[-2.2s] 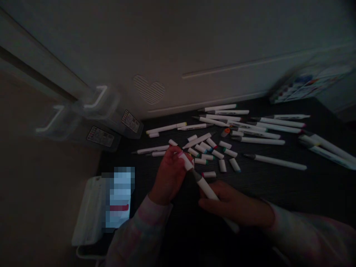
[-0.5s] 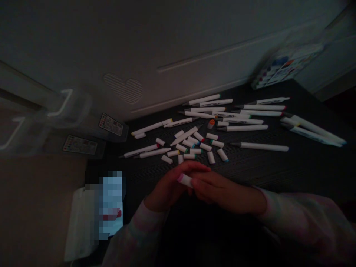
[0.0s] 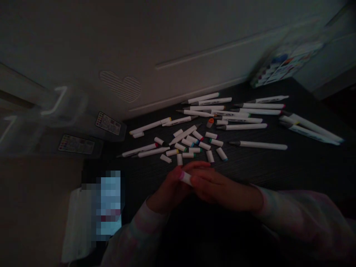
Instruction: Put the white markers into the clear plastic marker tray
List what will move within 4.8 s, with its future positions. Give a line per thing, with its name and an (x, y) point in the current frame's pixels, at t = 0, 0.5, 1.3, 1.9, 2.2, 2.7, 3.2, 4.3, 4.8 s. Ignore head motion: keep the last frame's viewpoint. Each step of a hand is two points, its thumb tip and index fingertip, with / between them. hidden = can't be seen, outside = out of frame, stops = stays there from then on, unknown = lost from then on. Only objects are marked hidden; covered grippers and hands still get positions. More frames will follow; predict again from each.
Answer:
white marker with pink ends: hidden (210, 190) (191, 171) (192, 168) (194, 175) (195, 178) (197, 177) (193, 171) (194, 175)
white and pink marker cap: (186, 177) (190, 167) (220, 165) (219, 166) (220, 171) (219, 171) (220, 170) (229, 154) (233, 155)
left hand: (179, 164)/(209, 167) (178, 160)/(201, 158) (198, 177)/(193, 169) (196, 173)/(188, 165) (196, 178)/(189, 173) (197, 180)/(190, 174) (198, 180)/(192, 174) (187, 179)/(185, 170) (189, 183)/(186, 173)
right hand: (189, 179)/(190, 194) (198, 166)/(190, 181) (224, 136)/(206, 151) (210, 145)/(203, 146) (209, 144)/(200, 151) (207, 147)/(201, 160) (209, 145)/(205, 160) (216, 151)/(215, 156) (223, 154)/(217, 160)

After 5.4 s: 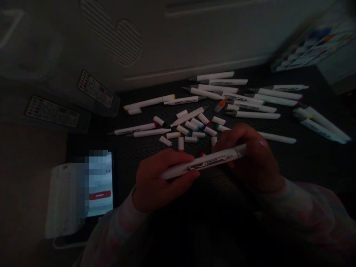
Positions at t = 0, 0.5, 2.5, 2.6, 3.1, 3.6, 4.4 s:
white marker with pink ends: (204, 162) (204, 163) (220, 118) (224, 117) (226, 121) (225, 148) hidden
white and pink marker cap: (262, 143) (262, 143) (245, 120) (250, 121) (251, 124) (249, 133) hidden
clear plastic marker box with white handle: (29, 98) (29, 98) outside (14, 109) (14, 109) (87, 149) (196, 91)
left hand: (197, 171)/(193, 161) (197, 173)/(193, 162) outside outside outside unknown
right hand: (249, 141)/(231, 148) (250, 143)/(232, 149) (249, 109)/(244, 113) (252, 109)/(248, 112) (253, 113)/(250, 114) (260, 103)/(253, 126) unknown

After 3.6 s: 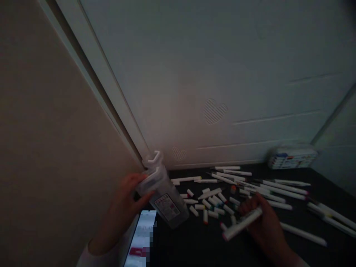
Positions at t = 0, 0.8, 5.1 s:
white marker with pink ends: (242, 224) (243, 185) (234, 188)
white and pink marker cap: (256, 214) (244, 182) (236, 188)
clear plastic marker box with white handle: (164, 199) (211, 181) (200, 173)
left hand: (152, 189)/(150, 177) (201, 194)/(208, 184) (204, 171)/(187, 152)
right hand: (254, 192)/(258, 208) (220, 191)/(215, 157) (217, 184)/(204, 177)

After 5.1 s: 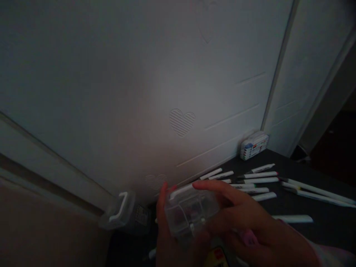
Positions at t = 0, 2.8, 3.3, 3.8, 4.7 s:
white marker with pink ends: (248, 238) (269, 176) (246, 199) (217, 249) outside
white and pink marker cap: (250, 237) hidden (251, 152) (215, 245) outside
clear plastic marker box with white handle: (192, 219) hidden hidden outside outside
right hand: (221, 233)/(203, 238) (269, 135)/(283, 138) (255, 143)/(252, 155) outside outside

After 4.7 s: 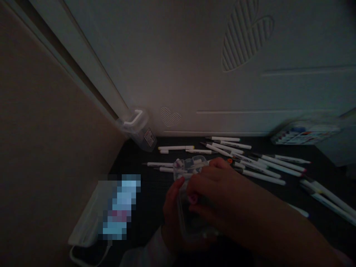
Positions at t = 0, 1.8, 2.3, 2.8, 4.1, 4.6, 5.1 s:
white marker with pink ends: (193, 200) hidden (148, 179) (148, 176) (130, 199) (130, 197) hidden
white and pink marker cap: (192, 199) hidden (146, 178) (147, 175) (128, 199) (129, 197) hidden
clear plastic marker box with white handle: (194, 208) hidden (137, 185) (137, 184) stops
right hand: (192, 203)/(193, 206) (225, 163)/(218, 150) (232, 158)/(223, 147) (231, 158)/(222, 146) (243, 159)/(227, 144) (243, 158)/(228, 147) (246, 153)/(232, 146)

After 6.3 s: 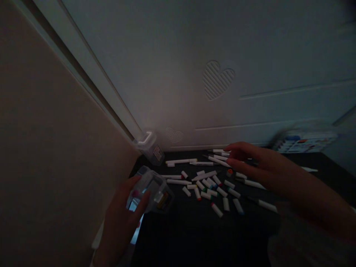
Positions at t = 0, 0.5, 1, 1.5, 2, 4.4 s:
white marker with pink ends: hidden (138, 194) (138, 195) (139, 195) (134, 194) (145, 201)
white and pink marker cap: hidden (137, 193) (137, 195) (137, 195) (133, 193) (144, 201)
left hand: (148, 191)/(141, 179) (133, 201)/(135, 190) (157, 218)/(121, 207) (167, 202)/(163, 202) (162, 207)/(161, 205) (167, 200)/(155, 190)
right hand: (228, 159)/(223, 155) (228, 160)/(223, 155) (229, 159)/(223, 153) (234, 155)/(228, 150) (221, 157)/(216, 153) (218, 213)/(209, 209)

